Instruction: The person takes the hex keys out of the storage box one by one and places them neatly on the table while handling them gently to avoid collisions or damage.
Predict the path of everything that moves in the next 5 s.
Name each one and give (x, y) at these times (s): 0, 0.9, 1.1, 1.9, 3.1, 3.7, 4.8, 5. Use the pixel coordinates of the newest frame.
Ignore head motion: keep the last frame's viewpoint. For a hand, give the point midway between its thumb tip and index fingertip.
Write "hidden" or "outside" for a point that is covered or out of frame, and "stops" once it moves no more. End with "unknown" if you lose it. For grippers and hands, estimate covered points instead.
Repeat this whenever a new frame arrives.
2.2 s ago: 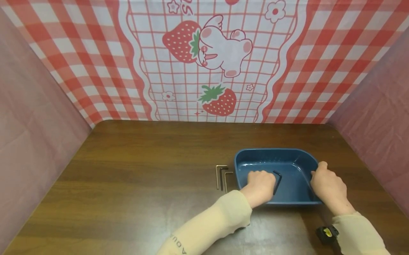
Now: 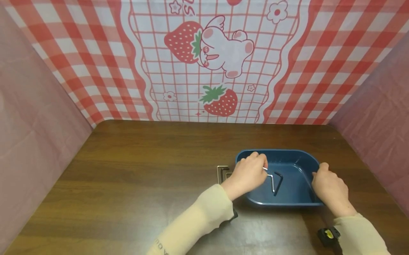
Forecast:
thin silver hex key: (265, 169) (235, 165) (229, 167) (212, 168) (213, 171) stops
left hand: (267, 169) (243, 153) (237, 154) (220, 156) (218, 162) (218, 162) (216, 162) (219, 159)

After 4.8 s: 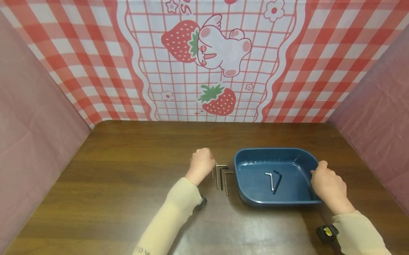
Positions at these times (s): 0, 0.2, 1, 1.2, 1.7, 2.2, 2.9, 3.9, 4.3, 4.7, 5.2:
left hand: (215, 161) (218, 159) (252, 161) (260, 164) (275, 174) (279, 175) (283, 169) (279, 173) (278, 173) (279, 175) (278, 176)

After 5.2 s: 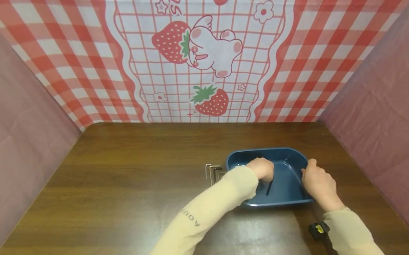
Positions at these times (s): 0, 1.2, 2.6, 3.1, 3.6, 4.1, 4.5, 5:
short shiny silver hex key: hidden (263, 177) (242, 165) (223, 164) (204, 166) (199, 167) stops
left hand: (271, 175) (275, 169) (250, 154) (231, 154) (211, 157) (204, 160) stops

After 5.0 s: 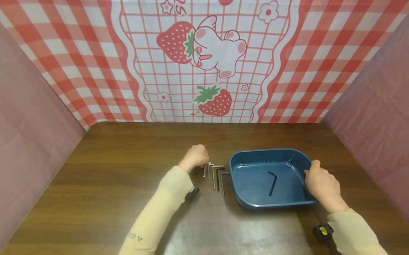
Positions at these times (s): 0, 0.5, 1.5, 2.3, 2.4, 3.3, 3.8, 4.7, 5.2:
black hex key: (274, 181) (274, 181) (274, 181) (274, 181) (274, 181) (274, 181) (274, 181) (272, 190) hidden
left hand: (208, 161) (208, 160) (221, 148) (261, 153) (264, 155) (280, 164) (283, 171) (282, 177) (282, 176)

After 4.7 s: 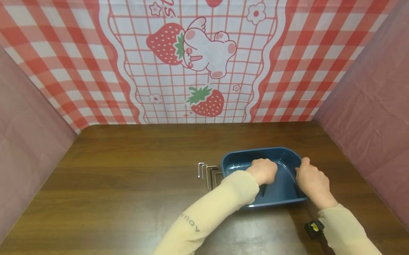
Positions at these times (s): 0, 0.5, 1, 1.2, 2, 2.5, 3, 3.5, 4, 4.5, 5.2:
black hex key: (265, 188) hidden hidden hidden hidden (263, 173) (255, 162) (243, 152) (224, 149) (200, 154) (189, 166)
left hand: (274, 175) (274, 174) (275, 175) (275, 175) (277, 166) (273, 159) (266, 146) (251, 140) (231, 138) (209, 145) (196, 158)

